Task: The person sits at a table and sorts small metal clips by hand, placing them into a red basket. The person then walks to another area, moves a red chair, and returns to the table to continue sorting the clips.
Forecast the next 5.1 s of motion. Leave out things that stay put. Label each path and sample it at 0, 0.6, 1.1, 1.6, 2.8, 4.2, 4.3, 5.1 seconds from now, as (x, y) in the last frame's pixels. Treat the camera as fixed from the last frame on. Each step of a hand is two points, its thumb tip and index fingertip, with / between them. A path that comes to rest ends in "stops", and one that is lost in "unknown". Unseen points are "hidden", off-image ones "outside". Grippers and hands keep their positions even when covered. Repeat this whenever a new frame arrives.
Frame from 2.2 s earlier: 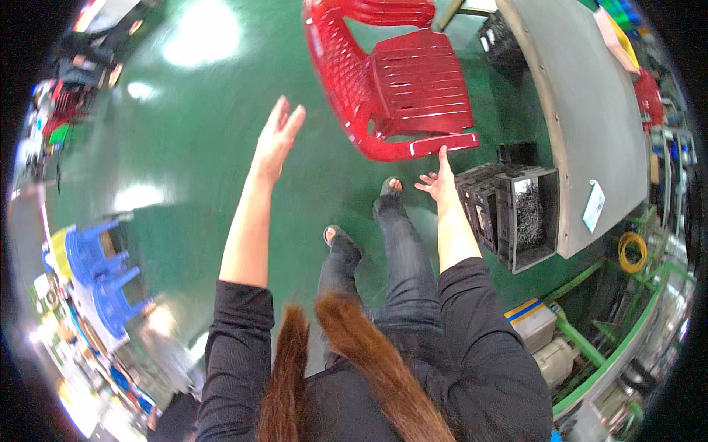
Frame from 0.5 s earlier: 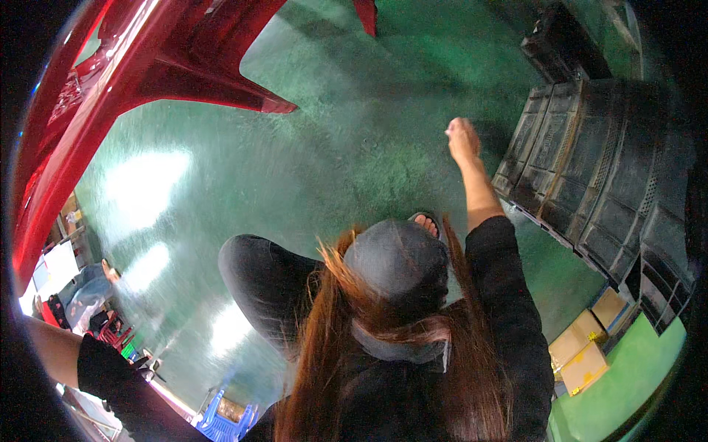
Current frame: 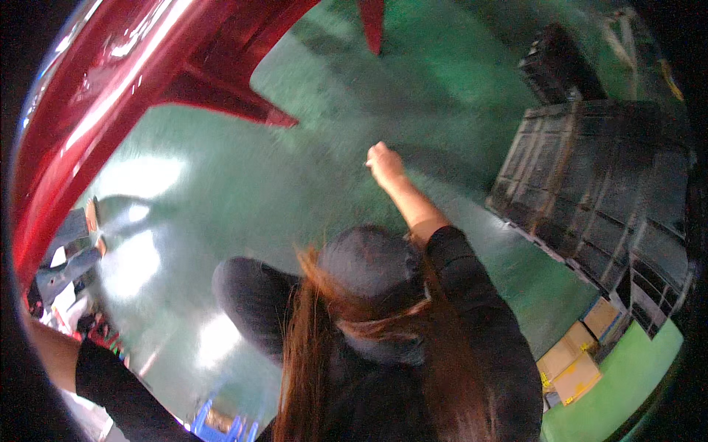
stack of red plastic armchairs: hidden (141, 95) (93, 87) (84, 58) hidden hidden hidden hidden
right hand: (366, 162)/(372, 157) (476, 172)/(475, 174) (519, 103)/(494, 108) (536, 192)/(516, 195) (490, 385)/(488, 372) (45, 292)/(47, 293) (54, 297)/(55, 296) (64, 296)/(64, 296)

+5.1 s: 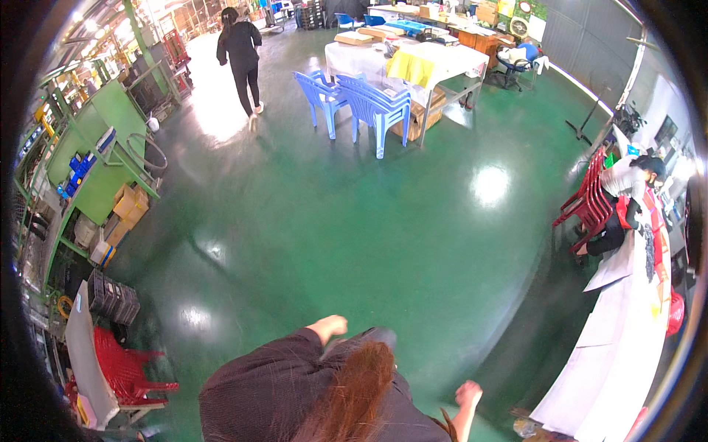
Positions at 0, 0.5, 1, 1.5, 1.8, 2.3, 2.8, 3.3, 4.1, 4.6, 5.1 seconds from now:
small metal wire clip: hidden hidden hidden (628, 265) (624, 266) (630, 266) (640, 238) hidden hidden (531, 236) hidden
left hand: (342, 329)/(341, 330) (464, 263)/(460, 263) (573, 249)/(571, 249) (537, 239)/(532, 240) (610, 205)/(608, 206) (633, 234)/(632, 236) (640, 237)/(638, 240) (635, 231)/(635, 235) (596, 206)/(593, 206) (534, 239)/(532, 241) (405, 387)/(401, 382)
right hand: (461, 388)/(465, 388) (518, 357)/(515, 356) (562, 350)/(562, 353) (626, 268)/(627, 268) (624, 267)/(625, 268) (632, 267)/(631, 268) (641, 239)/(640, 239) (638, 234)/(639, 232) (596, 207)/(595, 208) (527, 228)/(526, 230) (371, 298)/(366, 299)

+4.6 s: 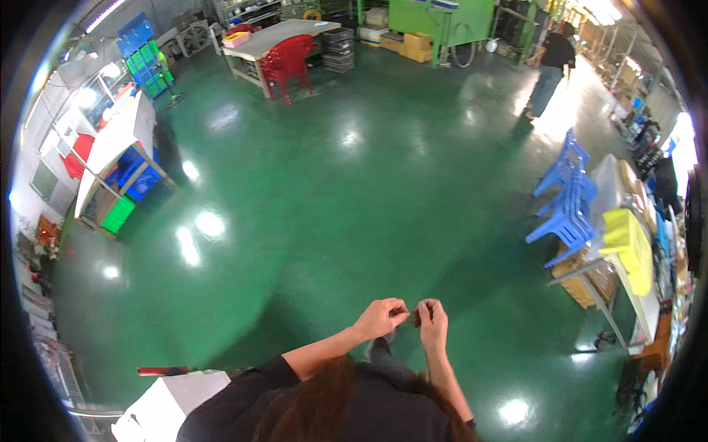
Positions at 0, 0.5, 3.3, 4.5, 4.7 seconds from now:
left hand: (407, 317)/(404, 317) (286, 175)/(291, 177) unknown
right hand: (423, 305)/(420, 307) (366, 191)/(366, 190) (334, 24)/(332, 24) (342, 36)/(341, 36) (340, 37)/(340, 37)

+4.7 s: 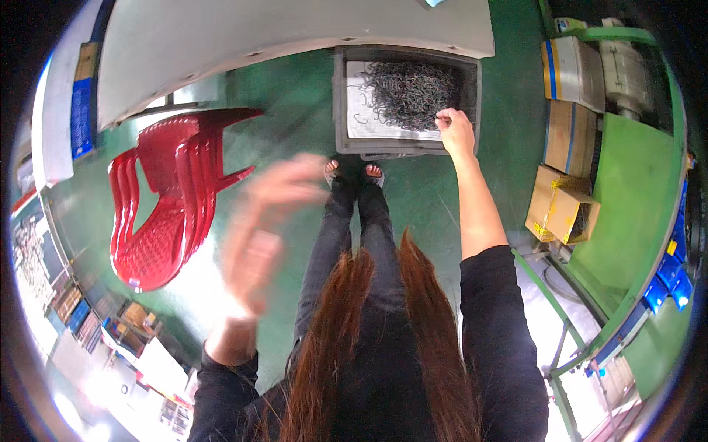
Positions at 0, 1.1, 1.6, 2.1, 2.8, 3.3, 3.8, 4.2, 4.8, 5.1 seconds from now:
left hand: (283, 259)/(313, 201) (431, 271)/(435, 270) (428, 266)/(432, 265) (423, 265)/(430, 263) (410, 267)/(416, 263) (424, 249)/(426, 247) (432, 250)/(436, 246) (430, 249)/(434, 245) stops
right hand: (439, 120)/(440, 116) (442, 97)/(444, 95) (433, 104)/(438, 104) (444, 105)/(443, 105) (436, 106)/(432, 104) (415, 71)/(413, 65) (414, 71)/(410, 65) (421, 71)/(425, 68) (429, 88)/(437, 81) (422, 74)/(430, 72)

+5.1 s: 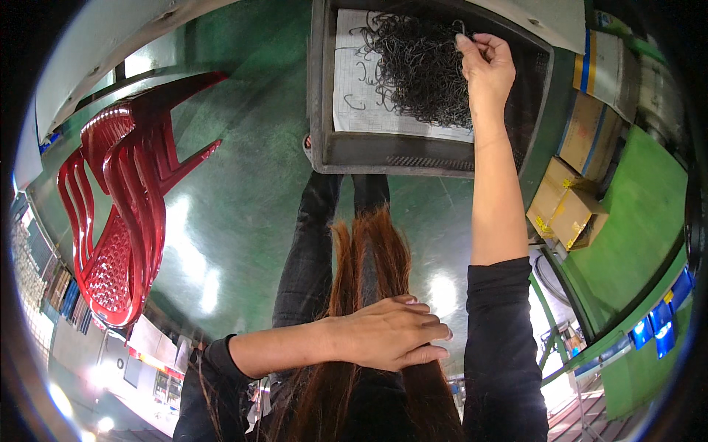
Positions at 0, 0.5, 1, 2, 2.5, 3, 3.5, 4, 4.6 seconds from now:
left hand: (442, 359)/(444, 334) (443, 361)/(448, 338) (440, 359)/(443, 336) (431, 362)/(432, 338) (433, 343)/(442, 321) (444, 328)/(448, 308) (442, 327)/(446, 307) unknown
right hand: (459, 42)/(470, 41) (521, 102)/(516, 82) (465, 75)/(454, 70) (415, 83)/(424, 82) (435, 84)/(433, 87) (474, 76)/(466, 69) (410, 91)/(412, 83) (398, 100)/(403, 87) (394, 99)/(399, 90)

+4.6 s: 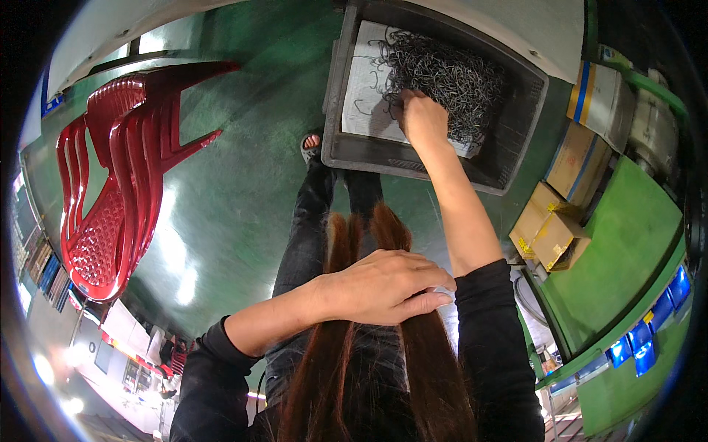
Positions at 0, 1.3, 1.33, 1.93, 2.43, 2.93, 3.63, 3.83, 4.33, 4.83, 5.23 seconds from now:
handful of metal wire clips: hidden (449, 124) (446, 124) (417, 110) (409, 108) (395, 100) (390, 96) (394, 94) (397, 102) (374, 92) (371, 92)
left hand: (443, 302)/(444, 290) (396, 78)/(429, 90) (396, 78)/(430, 91) (395, 83)/(407, 98) (396, 81)/(409, 93) (386, 76)/(403, 85) (385, 71)/(399, 82) (391, 69)/(409, 80) (393, 75)/(409, 87) (367, 67)/(381, 74) (366, 68)/(381, 67)
right hand: (400, 109)/(405, 102) (456, 118)/(455, 111) (455, 119)/(455, 112) (443, 111)/(444, 101) (421, 119)/(427, 110) (429, 110)/(428, 96) (502, 98)/(501, 100) (494, 97)/(491, 95) (474, 105)/(483, 98) (421, 118)/(426, 103) (469, 123)/(471, 110)

